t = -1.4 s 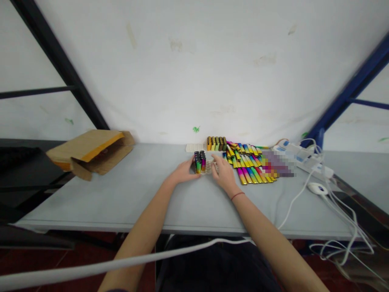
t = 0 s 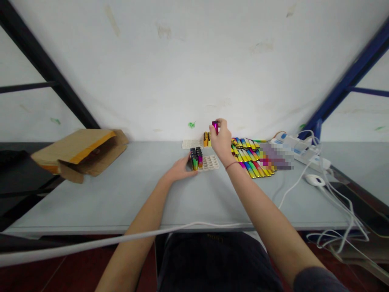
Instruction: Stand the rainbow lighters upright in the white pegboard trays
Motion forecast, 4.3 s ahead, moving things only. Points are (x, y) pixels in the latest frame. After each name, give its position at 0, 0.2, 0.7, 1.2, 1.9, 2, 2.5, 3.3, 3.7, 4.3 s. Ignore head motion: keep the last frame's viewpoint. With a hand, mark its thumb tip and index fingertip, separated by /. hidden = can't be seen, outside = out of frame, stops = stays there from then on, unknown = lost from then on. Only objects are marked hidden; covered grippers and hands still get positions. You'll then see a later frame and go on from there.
magenta rainbow lighter: (216, 127) (220, 121) (222, 152) (222, 156) (223, 161) (223, 161) (224, 161) (210, 157) (203, 160) (198, 161)
right hand: (212, 125)/(214, 118) (216, 119)/(220, 110) (221, 147)/(217, 151) unknown

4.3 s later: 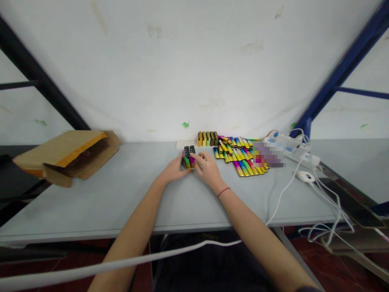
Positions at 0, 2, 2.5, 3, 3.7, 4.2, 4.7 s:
blue rainbow lighter: (216, 152) hidden hidden (222, 156) (200, 152) stops

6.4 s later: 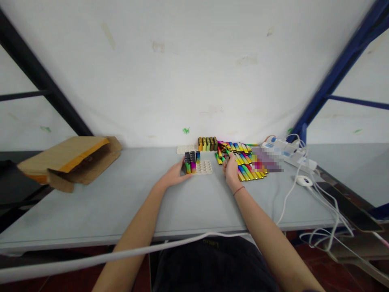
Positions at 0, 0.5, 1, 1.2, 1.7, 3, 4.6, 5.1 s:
orange-gold rainbow lighter: hidden hidden (224, 159) (219, 158) (204, 160) (198, 160) stops

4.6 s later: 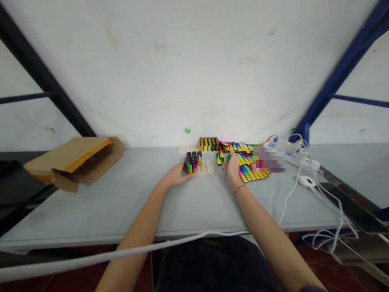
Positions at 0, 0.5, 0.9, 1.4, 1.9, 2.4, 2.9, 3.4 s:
green rainbow lighter: hidden hidden hidden (209, 162) (202, 161) stops

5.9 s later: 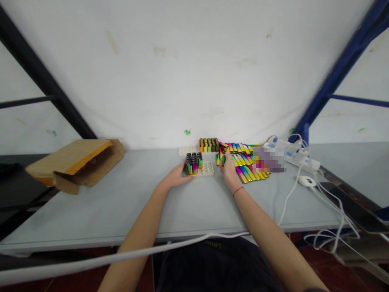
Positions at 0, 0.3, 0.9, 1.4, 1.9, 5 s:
green and yellow rainbow lighter: (224, 160) (211, 163) (202, 165) stops
right hand: (224, 151)/(220, 162) (209, 160)/(210, 162) (201, 167)/(200, 162) (203, 166)/(199, 160) (219, 162)/(220, 163) unknown

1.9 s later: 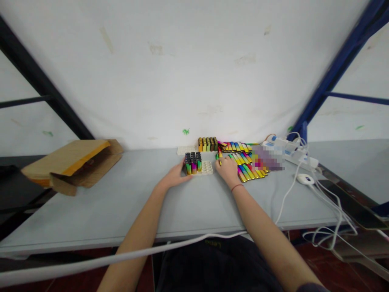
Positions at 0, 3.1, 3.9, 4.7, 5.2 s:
teal-green rainbow lighter: (218, 160) hidden (201, 166) stops
red rainbow lighter: (220, 153) (220, 153) (220, 153) (218, 160) (217, 162)

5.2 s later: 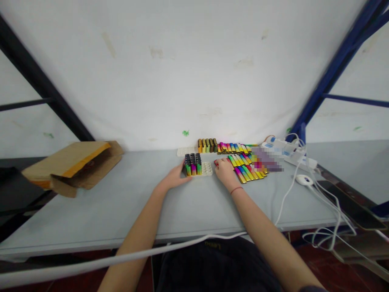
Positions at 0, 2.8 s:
right hand: (219, 166)/(215, 165) (220, 154)/(217, 167)

